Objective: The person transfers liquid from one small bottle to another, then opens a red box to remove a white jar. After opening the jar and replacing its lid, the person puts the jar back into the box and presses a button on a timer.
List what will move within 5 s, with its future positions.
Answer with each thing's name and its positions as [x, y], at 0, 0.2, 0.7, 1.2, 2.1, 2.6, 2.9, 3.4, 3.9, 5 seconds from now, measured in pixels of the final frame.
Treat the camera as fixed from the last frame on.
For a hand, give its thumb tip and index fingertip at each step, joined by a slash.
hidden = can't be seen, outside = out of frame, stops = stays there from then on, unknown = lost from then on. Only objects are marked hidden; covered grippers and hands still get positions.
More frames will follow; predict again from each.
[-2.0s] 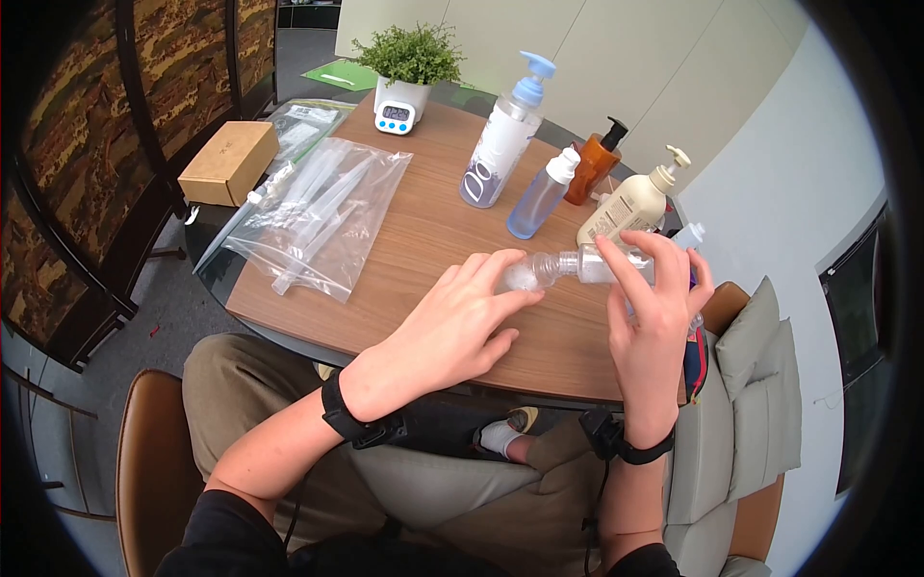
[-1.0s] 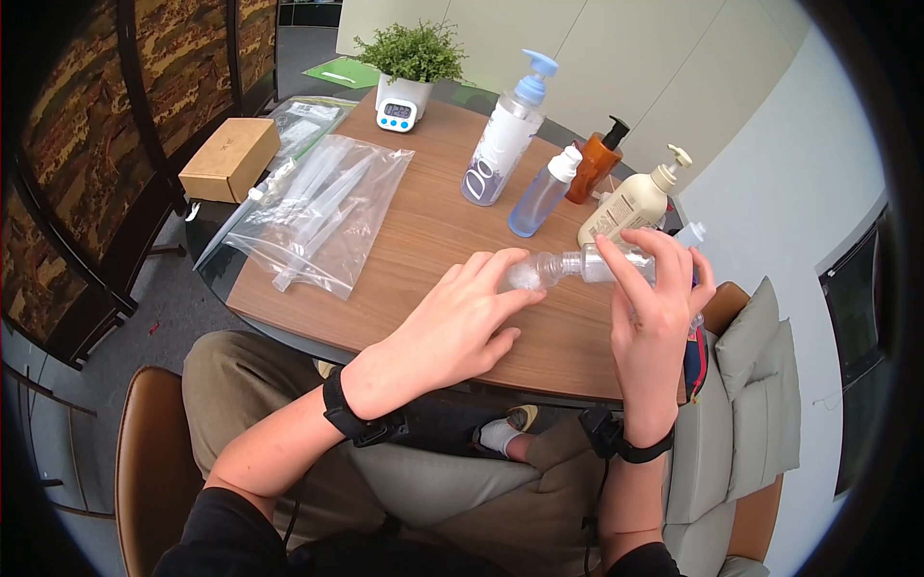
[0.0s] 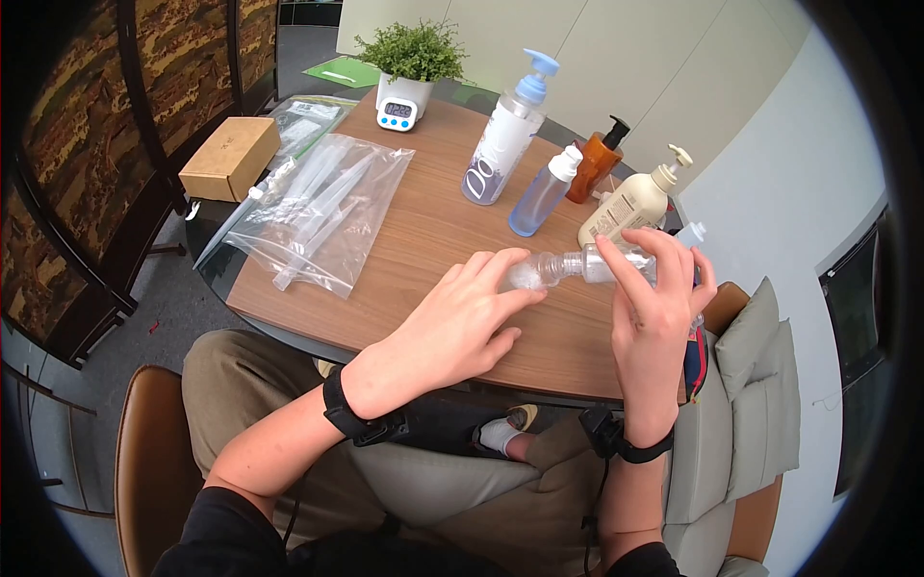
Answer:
small clear plastic bottle: hidden [526, 274] [525, 269] [528, 273] [531, 280] [549, 262] [575, 270] [632, 244] [638, 242] [600, 265]
small clear plastic bottle: [609, 263] [610, 262] [599, 261] [570, 270] [543, 259] [564, 271] [564, 271] [564, 271] [561, 282] [536, 278]
right hand: [627, 288]/[607, 245] [628, 288]/[606, 242] [616, 282]/[608, 243] [567, 287]/[575, 249] [551, 281]/[559, 254] [559, 313]/[567, 278] [572, 303]/[577, 273] [628, 262]/[634, 247] [631, 266]/[642, 246] [597, 285]/[608, 251]

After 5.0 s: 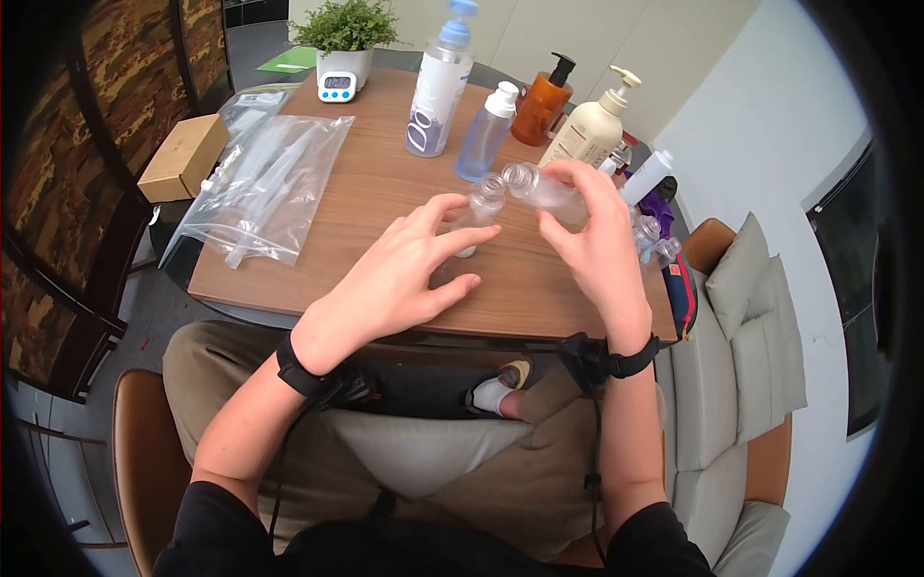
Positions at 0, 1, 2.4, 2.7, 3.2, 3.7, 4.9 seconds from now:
right hand: [547, 215]/[552, 176] [562, 207]/[558, 164] [569, 205]/[561, 162] [570, 205]/[561, 163] [572, 204]/[562, 162] stops

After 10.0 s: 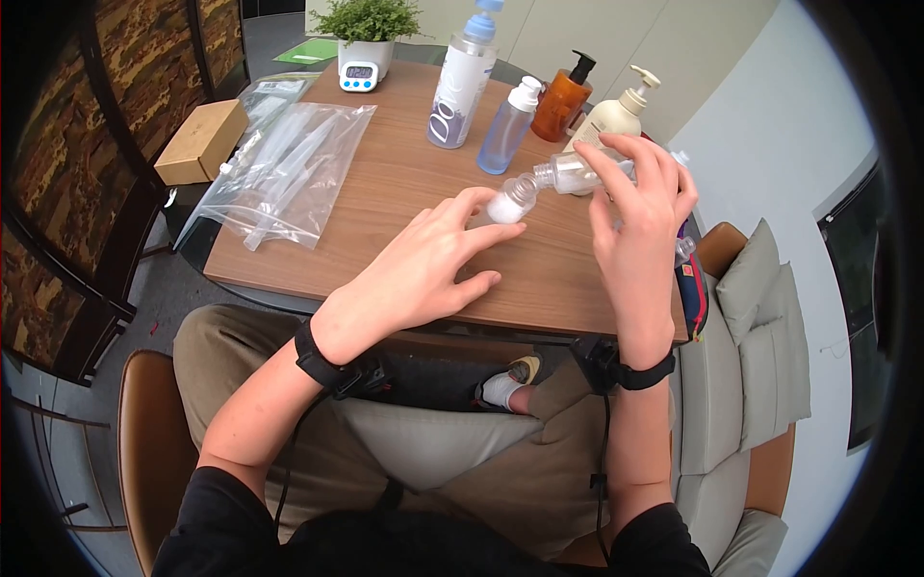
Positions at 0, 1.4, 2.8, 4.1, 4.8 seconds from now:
small clear plastic bottle: [579, 173] [581, 173] [561, 222] [534, 216] [512, 207]
small clear plastic bottle: [507, 206] [510, 206] [485, 142] [582, 176] [569, 188]
left hand: [490, 278]/[522, 227] [491, 278]/[524, 229] [473, 228]/[495, 169] [520, 271]/[542, 217] [505, 266]/[529, 216]
right hand: [608, 196]/[586, 148] [606, 192]/[592, 149] [528, 214]/[542, 175] [573, 196]/[586, 171] [567, 212]/[576, 181]

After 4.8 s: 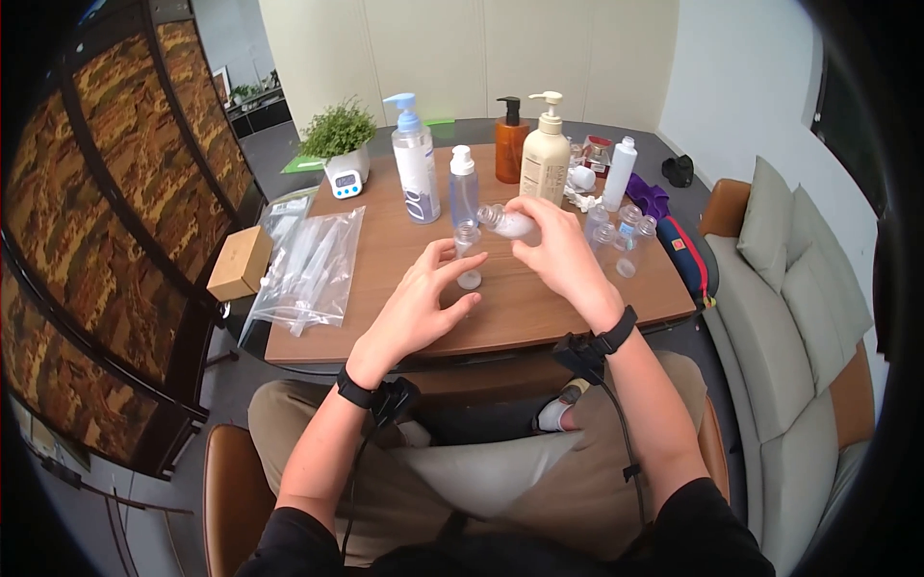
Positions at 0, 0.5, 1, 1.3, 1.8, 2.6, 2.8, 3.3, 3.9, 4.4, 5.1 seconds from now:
right hand: [515, 242]/[513, 215] [521, 239]/[510, 208] [527, 232]/[510, 201] [531, 231]/[511, 200] [535, 228]/[511, 198] stops

